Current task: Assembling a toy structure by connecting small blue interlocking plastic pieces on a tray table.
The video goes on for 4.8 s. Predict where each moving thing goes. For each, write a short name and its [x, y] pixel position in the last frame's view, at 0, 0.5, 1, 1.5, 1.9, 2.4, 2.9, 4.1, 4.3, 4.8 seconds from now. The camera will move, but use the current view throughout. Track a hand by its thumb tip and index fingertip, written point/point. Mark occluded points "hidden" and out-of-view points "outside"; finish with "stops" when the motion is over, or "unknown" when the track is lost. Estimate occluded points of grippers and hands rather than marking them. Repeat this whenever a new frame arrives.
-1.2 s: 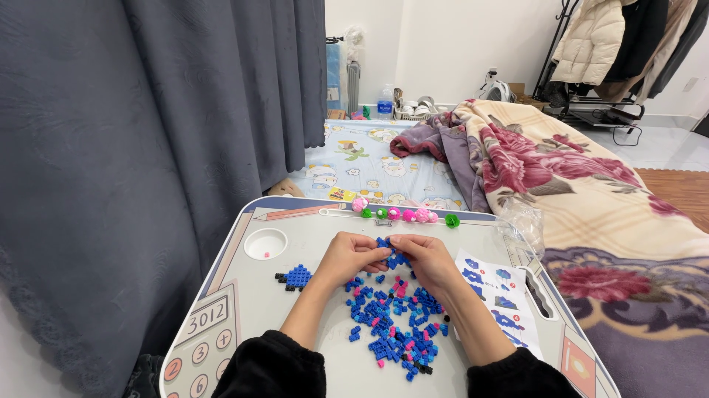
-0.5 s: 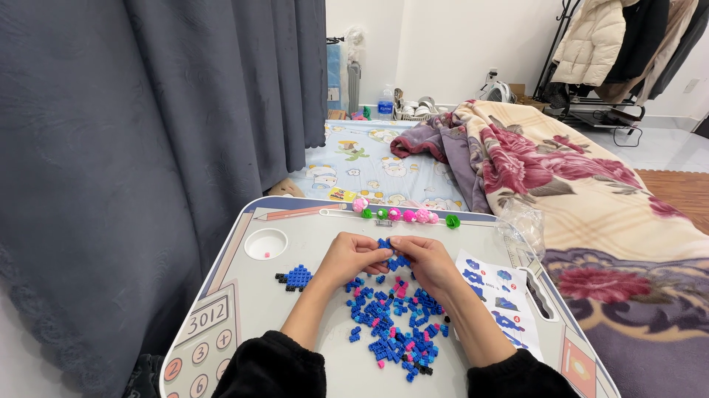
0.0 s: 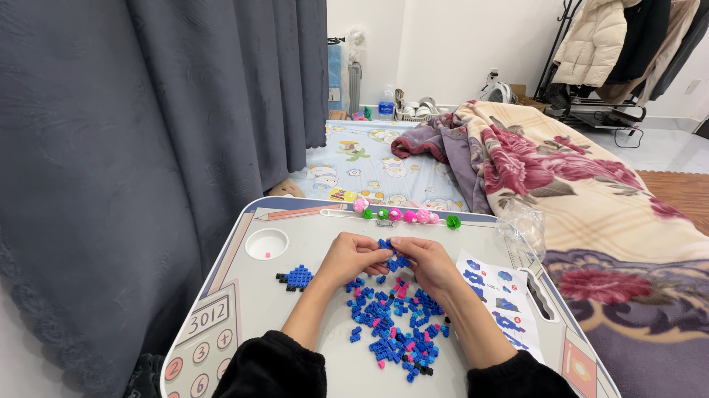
left hand: [389, 256]/[391, 257] [391, 256]/[392, 256] [394, 259]/[386, 252] [397, 254]/[390, 248] [397, 256]/[391, 249] [396, 254]/[393, 249] [400, 252]/[395, 242] [393, 249]/[388, 243] stops
right hand: [392, 240]/[385, 239] [392, 243]/[392, 230] [393, 246]/[395, 227] [400, 238]/[398, 221] [399, 239]/[397, 222] [393, 237]/[388, 240] [410, 233]/[406, 233] [398, 234]/[389, 236] stops

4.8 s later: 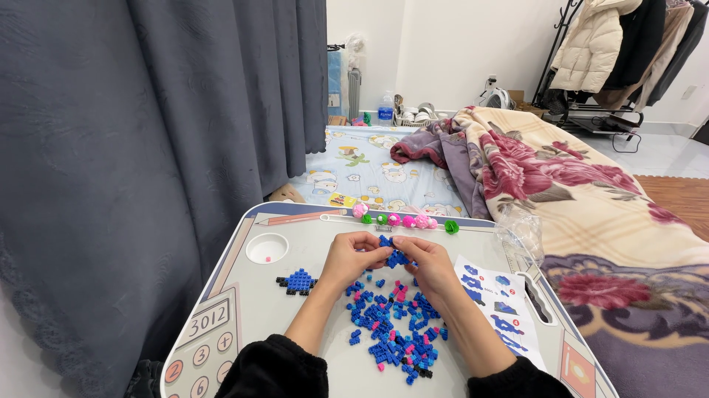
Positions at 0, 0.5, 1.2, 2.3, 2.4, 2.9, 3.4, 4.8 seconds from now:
blue block assembly: [392, 251] [392, 254] [378, 245] [386, 246] stops
small blue block: hidden hidden hidden [408, 252] [403, 254] [395, 253] stops
left hand: [393, 254]/[387, 249] [396, 258]/[389, 253] [382, 242]/[378, 243] [387, 253]/[386, 243] stops
right hand: [394, 237]/[388, 238] [389, 246]/[392, 232] [424, 269]/[421, 263] [405, 252]/[403, 249] [404, 252]/[400, 250] [397, 249]/[392, 251] [395, 250]/[390, 256] [394, 250]/[390, 247]

